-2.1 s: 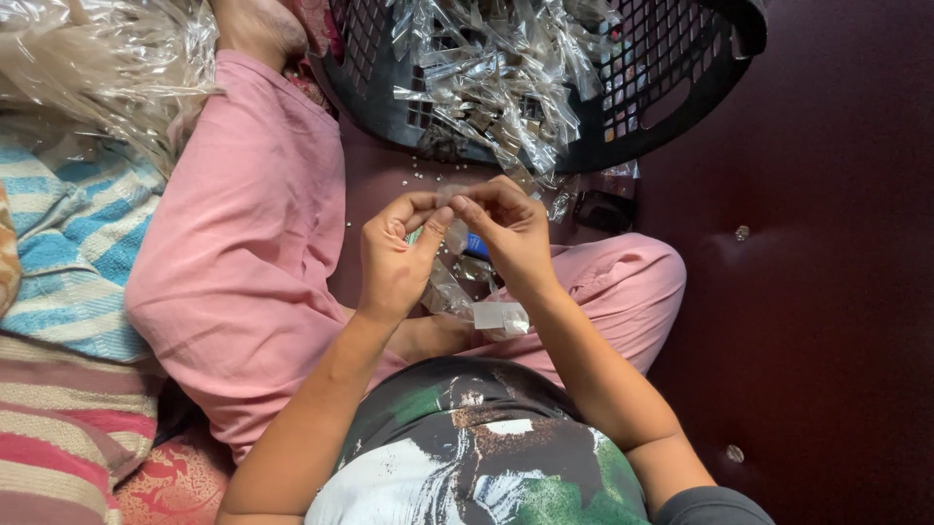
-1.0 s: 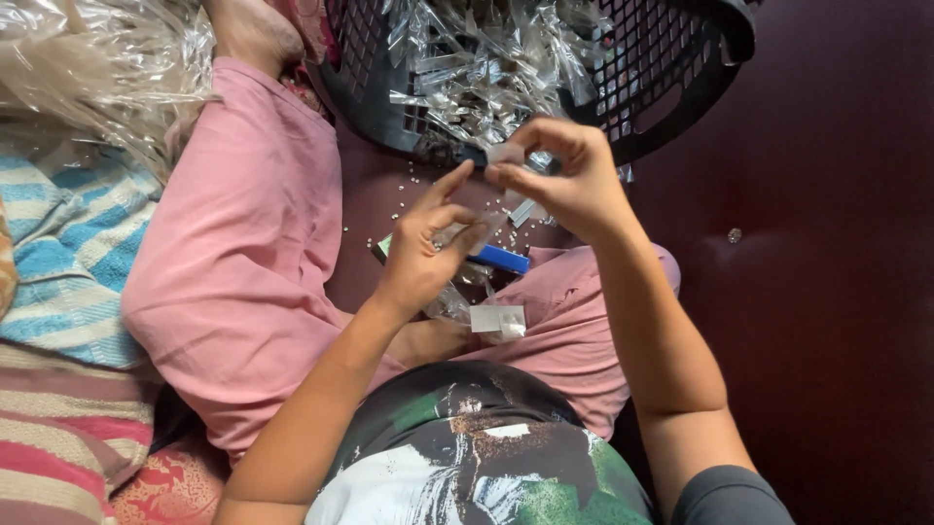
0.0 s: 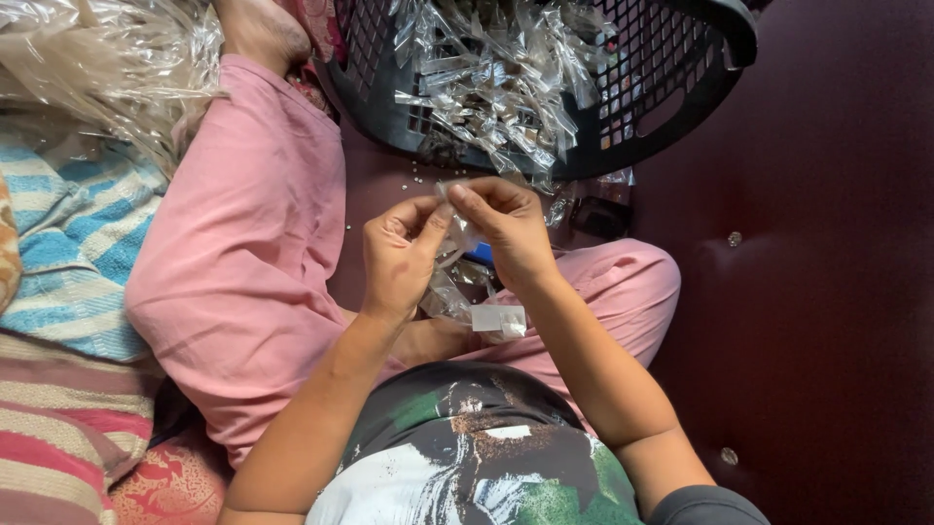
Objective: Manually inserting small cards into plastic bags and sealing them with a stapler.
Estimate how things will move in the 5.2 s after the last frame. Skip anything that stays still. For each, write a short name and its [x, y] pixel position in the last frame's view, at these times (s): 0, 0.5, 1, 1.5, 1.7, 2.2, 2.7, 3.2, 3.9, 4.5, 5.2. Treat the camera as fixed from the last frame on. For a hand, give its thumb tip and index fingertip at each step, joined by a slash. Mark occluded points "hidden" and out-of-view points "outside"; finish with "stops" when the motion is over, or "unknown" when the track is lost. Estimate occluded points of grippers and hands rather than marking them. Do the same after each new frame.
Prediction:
bunch of small clear plastic bags: [452, 219] [434, 214] [468, 257] [478, 253] [471, 245] [462, 216] [444, 228] [447, 219] [424, 222] [456, 217] [431, 211]
left hand: [460, 201]/[463, 206] [429, 200]/[435, 203] [465, 253]/[465, 250] [490, 242]/[489, 248] [479, 237]/[476, 236] [458, 223]/[459, 226] [434, 215]/[441, 217] [447, 207]/[451, 213] [421, 208]/[425, 222] [461, 213]/[457, 210] [426, 198]/[432, 204]
right hand: [451, 188]/[451, 186] [523, 172]/[527, 166] [504, 218]/[503, 216] [487, 229]/[500, 223] [523, 164]/[525, 165] [497, 145]/[505, 119] [475, 167]/[475, 165] [448, 197]/[448, 190] [502, 171]/[511, 162] [458, 233]/[465, 224] [487, 174]/[485, 171]

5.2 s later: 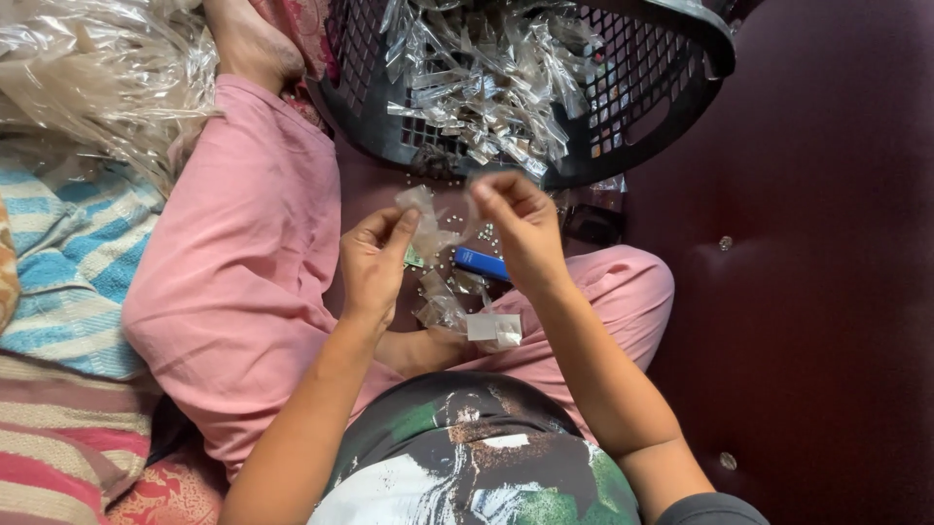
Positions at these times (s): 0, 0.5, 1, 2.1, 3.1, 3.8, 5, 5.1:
blue stapler: [483, 265] [483, 265] [483, 265] hidden [479, 248] [444, 184] [487, 237] [487, 237]
bundle of plastic bags with header card: [477, 322] [477, 322] [477, 322] [440, 219] [405, 228] [423, 228] [489, 295] [488, 294]
bunch of small clear plastic bags: [420, 223] [443, 231] [461, 228] hidden hidden hidden hidden hidden
left hand: [415, 211]/[421, 216] [441, 218]/[443, 226] [443, 223]/[444, 231] [438, 215]/[432, 210] [402, 228]/[393, 247] [432, 227]/[414, 251] [489, 335]/[491, 314] [485, 329]/[486, 310]
right hand: [473, 186]/[472, 183] [444, 212]/[445, 208] [468, 205]/[465, 199] [444, 211]/[498, 152] [476, 262]/[494, 244] [438, 130]/[424, 171] [515, 128]/[525, 143] [516, 111]/[527, 137]

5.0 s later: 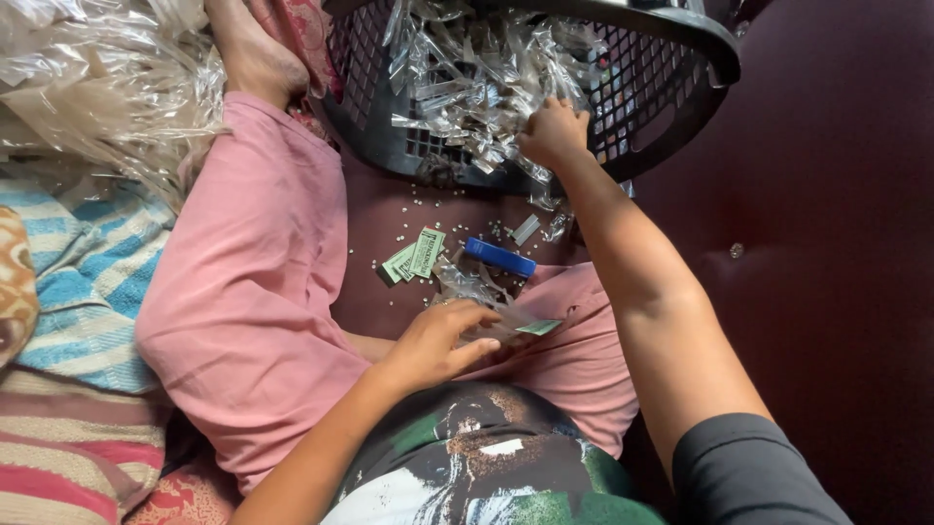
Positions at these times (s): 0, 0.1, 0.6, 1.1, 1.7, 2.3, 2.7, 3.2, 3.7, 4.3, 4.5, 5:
bunch of small clear plastic bags: hidden hidden [443, 249] [445, 207] [451, 206] [463, 210] [461, 221] [443, 236] [444, 249] [469, 264] [455, 252] [437, 236]
left hand: [496, 344]/[498, 323] [491, 339]/[493, 319] [459, 251]/[447, 187] [454, 240]/[471, 241] [438, 238]/[452, 256] [448, 229]/[454, 237] [464, 233]/[460, 231] [445, 235]/[446, 242] [441, 247]/[439, 248] [473, 261]/[469, 267] [451, 254]/[453, 254] [433, 230]/[439, 229]
right hand: [522, 133]/[532, 148] [523, 117]/[534, 142] [438, 234]/[435, 258] [462, 197]/[460, 189] [470, 195]/[460, 194] [448, 219]/[459, 177] [456, 212]/[488, 153] [448, 224]/[474, 162] [493, 161]/[492, 172] [455, 206]/[444, 188] [456, 191]/[453, 189] [426, 215]/[429, 200]

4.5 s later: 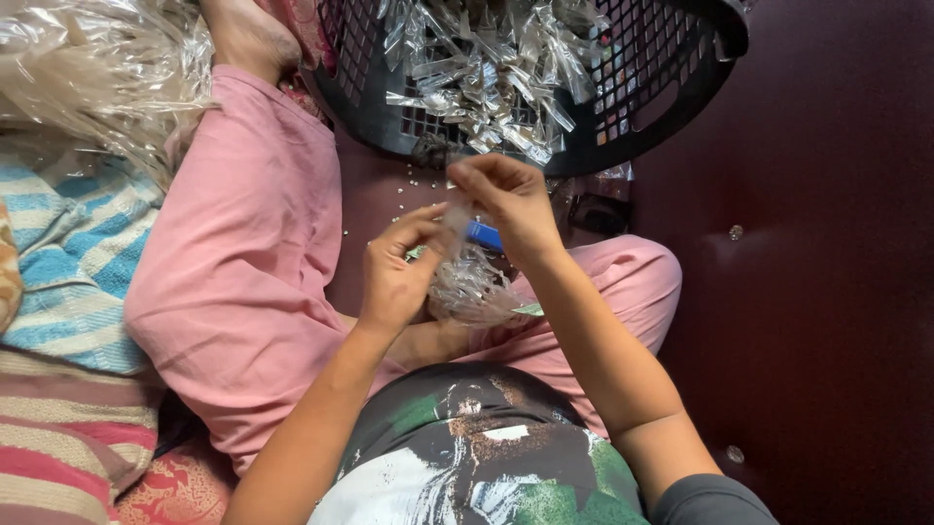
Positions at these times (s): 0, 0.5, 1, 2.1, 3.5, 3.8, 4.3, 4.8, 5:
bunch of small clear plastic bags: [452, 233] [434, 217] [422, 194] [447, 237] [437, 215] [449, 209] [501, 261] [452, 205] [435, 203]
left hand: [449, 236]/[451, 235] [430, 210]/[436, 209] [414, 184]/[421, 190] [462, 234]/[465, 237] [431, 204]/[439, 205] [422, 198]/[439, 191] [484, 257]/[492, 238] [463, 231]/[433, 162] [449, 201]/[442, 191]
right hand: [453, 171]/[451, 168] [422, 195]/[426, 180] [447, 143]/[451, 133] [441, 212]/[444, 198] [435, 192]/[433, 189] [438, 181]/[438, 177] [562, 98]/[546, 91] [446, 181]/[445, 178] [440, 188]/[436, 181]

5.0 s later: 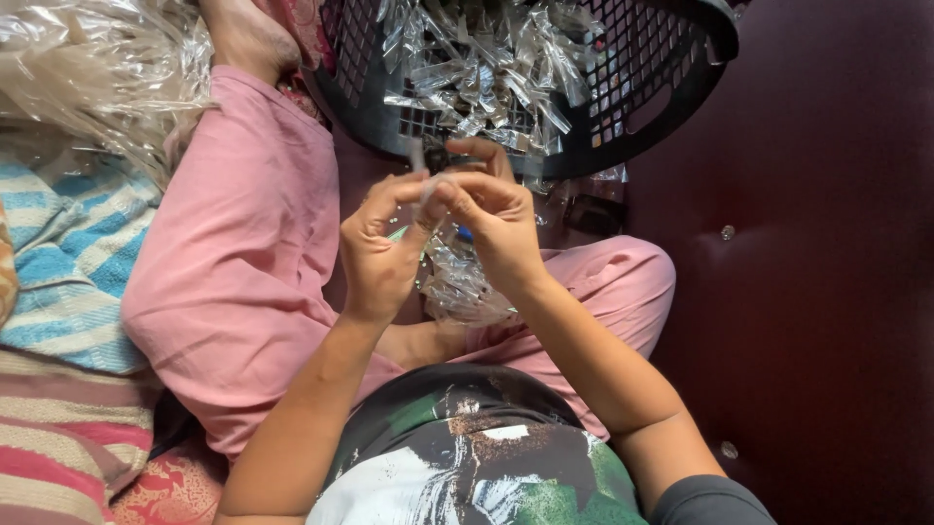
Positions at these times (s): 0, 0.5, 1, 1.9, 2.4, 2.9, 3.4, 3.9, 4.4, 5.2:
blue stapler: [466, 233] [466, 233] [466, 233] [466, 233] [466, 233] [466, 233] [466, 233] [480, 227] [487, 225] [471, 181]
bundle of plastic bags with header card: [467, 290] [467, 290] [467, 290] [467, 290] [472, 283] [446, 231] [441, 223] [440, 242] [419, 236] [439, 236]
bunch of small clear plastic bags: [435, 201] [418, 223] [402, 212] [444, 202] [587, 159] [484, 233] hidden hidden hidden hidden
left hand: [449, 199]/[442, 189] [416, 215]/[416, 219] [398, 198]/[402, 205] [435, 193]/[447, 193] [508, 308]/[512, 306] [415, 212]/[432, 238] [436, 216]/[438, 239] [431, 235]/[419, 253] [408, 222]/[401, 244] [449, 225]/[445, 239]
right hand: [440, 187]/[436, 180] [534, 188]/[524, 161] [529, 130]/[540, 132] [450, 183]/[448, 182] [596, 126]/[597, 135] [481, 185]/[486, 186] [440, 213]/[476, 178] [439, 233]/[442, 226] [477, 229]/[489, 213] [500, 127]/[461, 179]

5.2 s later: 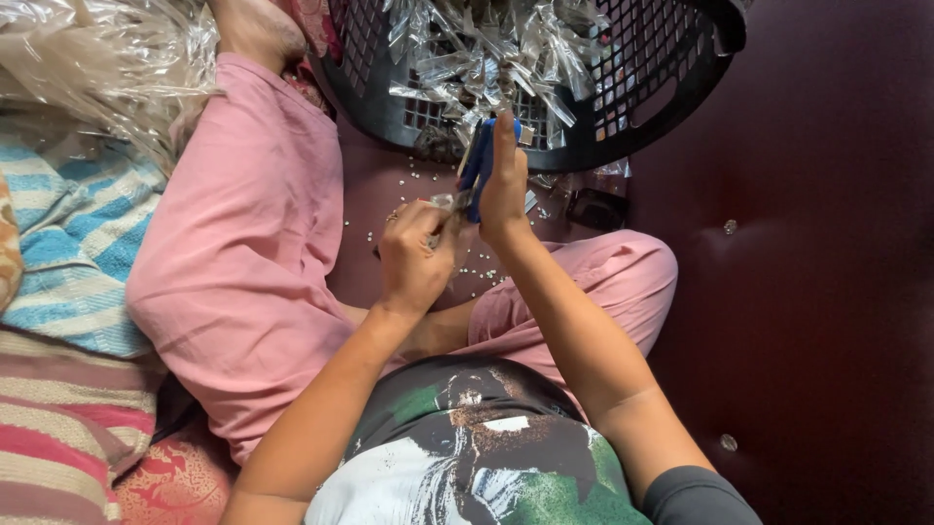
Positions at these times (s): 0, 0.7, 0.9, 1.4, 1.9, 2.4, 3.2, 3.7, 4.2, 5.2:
blue stapler: [482, 165] [475, 175] [488, 162] [498, 245] stops
black hole punch: [597, 209] [597, 209] [597, 209] [597, 209] [579, 199] [469, 235] [606, 210] [596, 207] [613, 196] hidden
bundle of plastic bags with header card: [448, 220] [444, 233] [437, 237] [419, 244] [427, 241] [440, 246] [433, 245] hidden hidden hidden
left hand: [454, 215]/[450, 229] [468, 239]/[448, 225] [431, 234]/[418, 218] [404, 216]/[402, 224] [414, 215]/[414, 225] [429, 215]/[427, 226] [415, 213]/[411, 209] unknown
right hand: [508, 116]/[467, 169] [503, 125]/[466, 173] [456, 129]/[467, 154] [585, 215]/[592, 188] [571, 223]/[572, 175] [471, 237]/[458, 210] [604, 219]/[606, 195] [597, 181]/[598, 177] [552, 182]/[555, 186] [514, 130]/[507, 96]

